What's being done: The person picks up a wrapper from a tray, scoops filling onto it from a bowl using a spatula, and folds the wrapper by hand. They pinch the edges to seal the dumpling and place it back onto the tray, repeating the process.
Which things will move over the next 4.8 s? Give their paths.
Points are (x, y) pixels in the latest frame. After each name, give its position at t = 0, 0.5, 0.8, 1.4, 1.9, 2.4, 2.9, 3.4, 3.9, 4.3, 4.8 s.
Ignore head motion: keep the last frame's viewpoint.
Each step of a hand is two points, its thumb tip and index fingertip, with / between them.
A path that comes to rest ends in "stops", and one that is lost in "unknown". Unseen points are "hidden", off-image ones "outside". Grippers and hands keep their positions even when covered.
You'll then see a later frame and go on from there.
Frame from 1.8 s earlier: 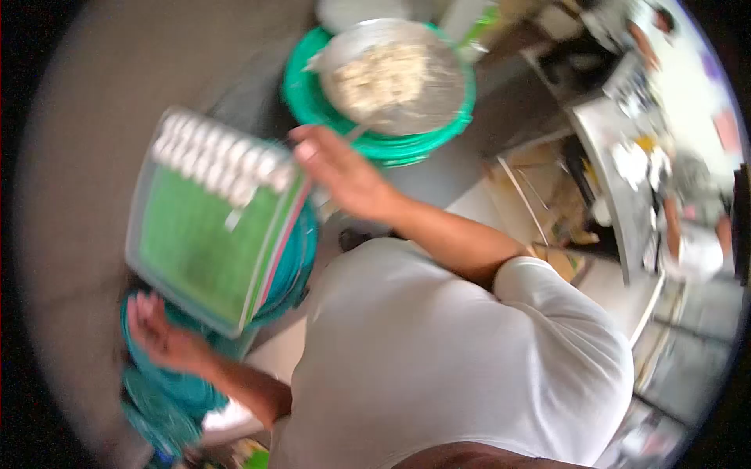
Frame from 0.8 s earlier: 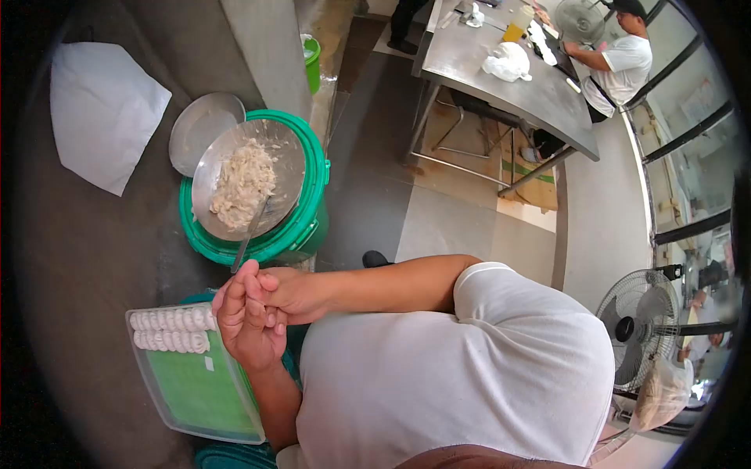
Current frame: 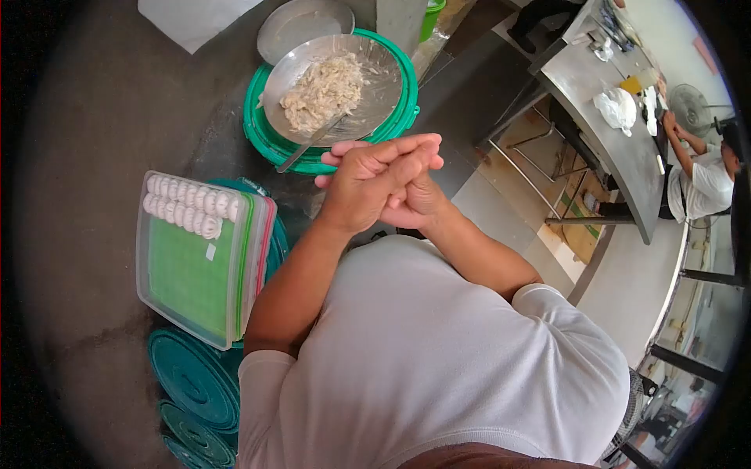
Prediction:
metal spatula: (310, 143) (310, 143) (310, 143) (310, 143) (305, 122) (294, 102) (284, 84) (317, 61) (333, 85) (310, 93) (292, 116)
left hand: (417, 152)/(432, 144) (426, 164)/(437, 164) (425, 163)/(420, 178) (358, 203)/(330, 184) (302, 142)/(303, 126) (259, 129)/(264, 121) (254, 95)/(264, 90) (301, 67)/(312, 62) (318, 77)/(329, 75) (295, 111)/(296, 105) (334, 302)/(335, 302)
right hand: (377, 162)/(338, 151) (386, 146)/(337, 147) (374, 162)/(340, 166) (347, 175)/(340, 204) (395, 109)/(393, 117) (384, 110)/(392, 108) (386, 113)/(392, 106) (387, 111)/(392, 105) (386, 111)/(392, 105) (410, 142)/(412, 145) (470, 237)/(461, 230)

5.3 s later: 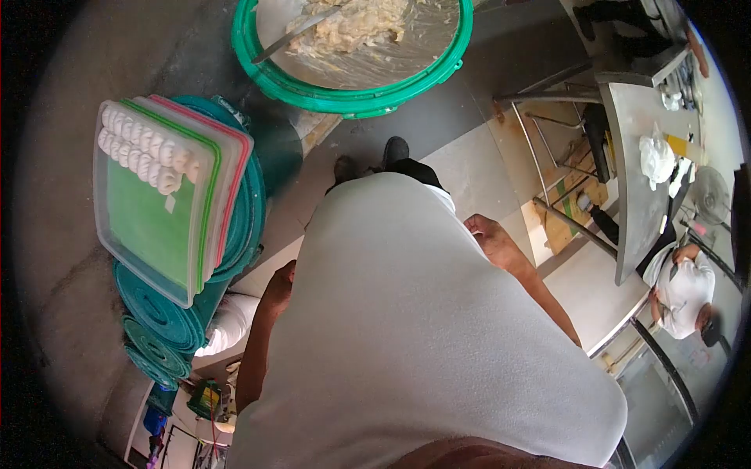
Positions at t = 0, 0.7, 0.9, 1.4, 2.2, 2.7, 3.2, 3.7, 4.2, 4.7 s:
left hand: (309, 272)/(310, 271) (293, 272)/(296, 259) (294, 272)/(305, 257) (297, 262)/(298, 253) (306, 266)/(309, 258) (316, 272)/(319, 265) (328, 280)/(331, 273) (339, 289)/(343, 282) (327, 229)/(329, 221) (354, 192)/(358, 193)
right hand: (468, 240)/(464, 232) (468, 250)/(462, 238) (468, 253)/(462, 244) (464, 255)/(459, 248) (468, 260)/(458, 251) (477, 255)/(464, 250) (488, 261)/(480, 253) (507, 244)/(490, 240) (478, 193)/(472, 189) (415, 162)/(414, 166)

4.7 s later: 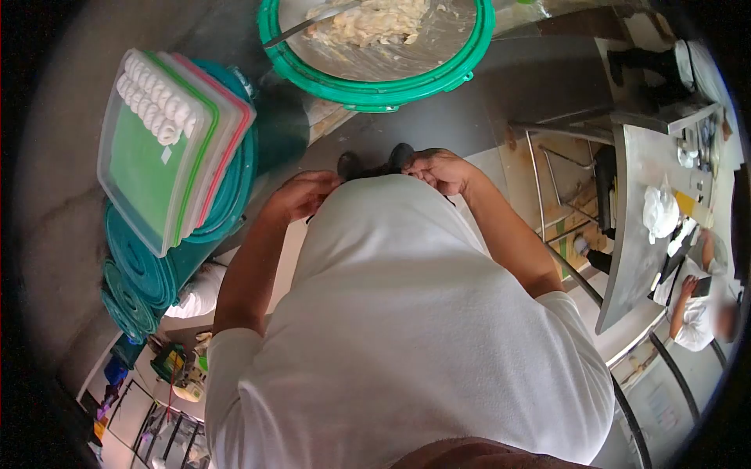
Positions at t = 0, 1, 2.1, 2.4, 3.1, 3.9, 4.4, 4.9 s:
metal spatula: (309, 22) (309, 22) (309, 22) (309, 22) (309, 22) (339, 6) (318, 30) outside
metal bowl of filling: (375, 21) (375, 21) (375, 21) (375, 21) (375, 21) (376, 6) stops
left hand: (340, 181)/(344, 183) (336, 184)/(338, 192) (347, 169)/(348, 164) (357, 181)/(363, 168) (168, 211)/(162, 199) (300, 19)/(316, 13) (276, 44)/(297, 34) outside
right hand: (407, 165)/(405, 169) (400, 186)/(395, 172) (450, 177)/(448, 178) (431, 177)/(429, 173) (279, 134)/(281, 135) (420, 60)/(416, 68) (417, 60)/(417, 72) (419, 64)/(418, 77)

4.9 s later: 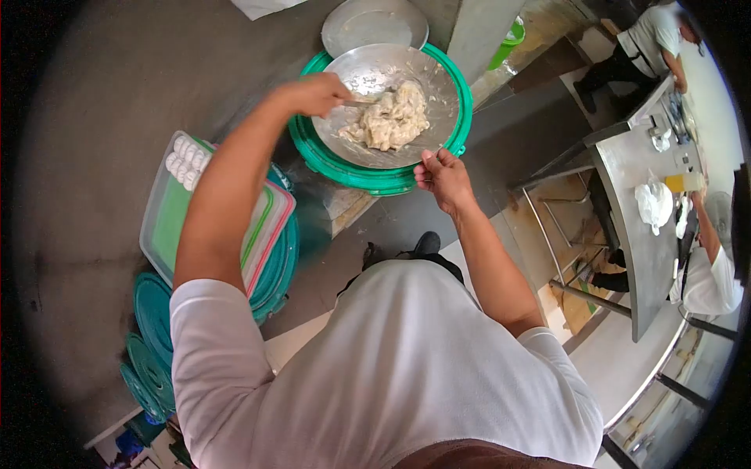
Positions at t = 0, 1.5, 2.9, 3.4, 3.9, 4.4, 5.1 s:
metal spatula: (359, 101) (327, 118) stops
stack of white wrappers: hidden hidden (628, 147) (628, 147) (632, 143) (650, 144) (596, 96)
left hand: (335, 101)/(352, 100) (451, 181)/(471, 175) (443, 247)/(447, 232) (479, 218)/(478, 207) (503, 203)/(496, 191) (500, 204)/(494, 193) (487, 75)/(553, 103)
right hand: (424, 148)/(426, 159) (457, 174)/(415, 178) (563, 200)/(554, 198) (631, 161)/(625, 168) (628, 148)/(627, 151) (658, 148)/(654, 142) (660, 134)/(623, 94)

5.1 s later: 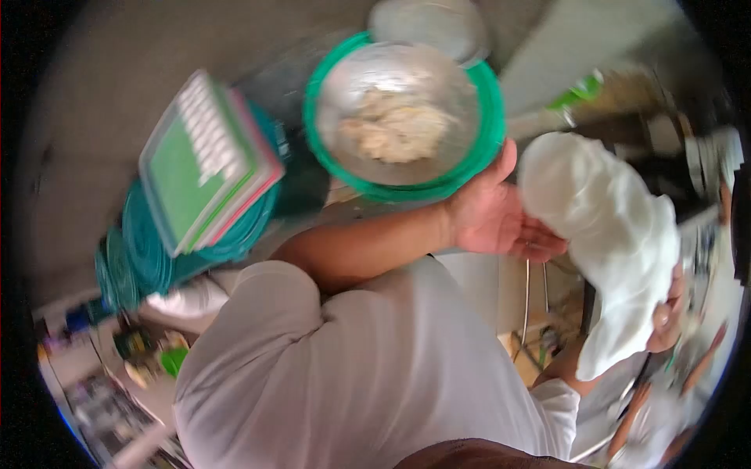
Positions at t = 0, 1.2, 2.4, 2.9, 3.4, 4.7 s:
stack of white wrappers: (608, 234) (152, 189) (164, 179) (173, 182) (177, 173) (181, 185)
single round white wrapper: hidden hidden hidden (137, 168) (145, 87) (162, 176)
left hand: (503, 135)/(566, 199) (110, 179)/(112, 167) (144, 191)/(138, 170) (147, 189)/(138, 163) (145, 185)/(140, 162) (158, 178)/(160, 169)
right hand: (662, 305)/(653, 229) (159, 196)/(164, 182) (121, 149)/(125, 148) (131, 165)/(131, 152) (136, 71)/(140, 69) (161, 175)/(166, 166)

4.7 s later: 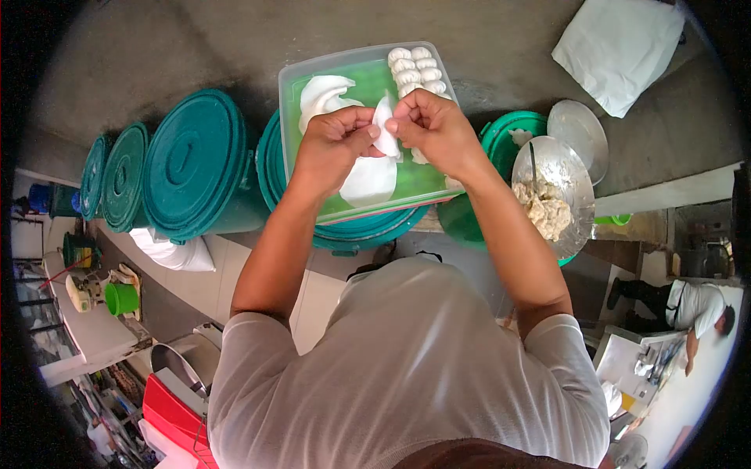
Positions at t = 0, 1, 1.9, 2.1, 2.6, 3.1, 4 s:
metal spatula: (533, 166) (533, 166) (544, 196) (545, 199) (550, 236) (548, 235) (540, 239)
single round white wrapper: (385, 127) (387, 126) (594, 260) (576, 283) (551, 285) (552, 280) (548, 274)
left hand: (378, 125)/(384, 116) (345, 115)/(360, 100) (554, 182)/(556, 172) (539, 193)/(535, 191) (539, 230)/(549, 226) (541, 222)/(549, 221) (526, 227)/(535, 225)
right hand: (386, 124)/(397, 120) (412, 122)/(400, 117) (621, 262)/(607, 247) (599, 282)/(586, 270) (573, 278)/(560, 270) (573, 272)/(560, 266) (571, 266)/(560, 259)

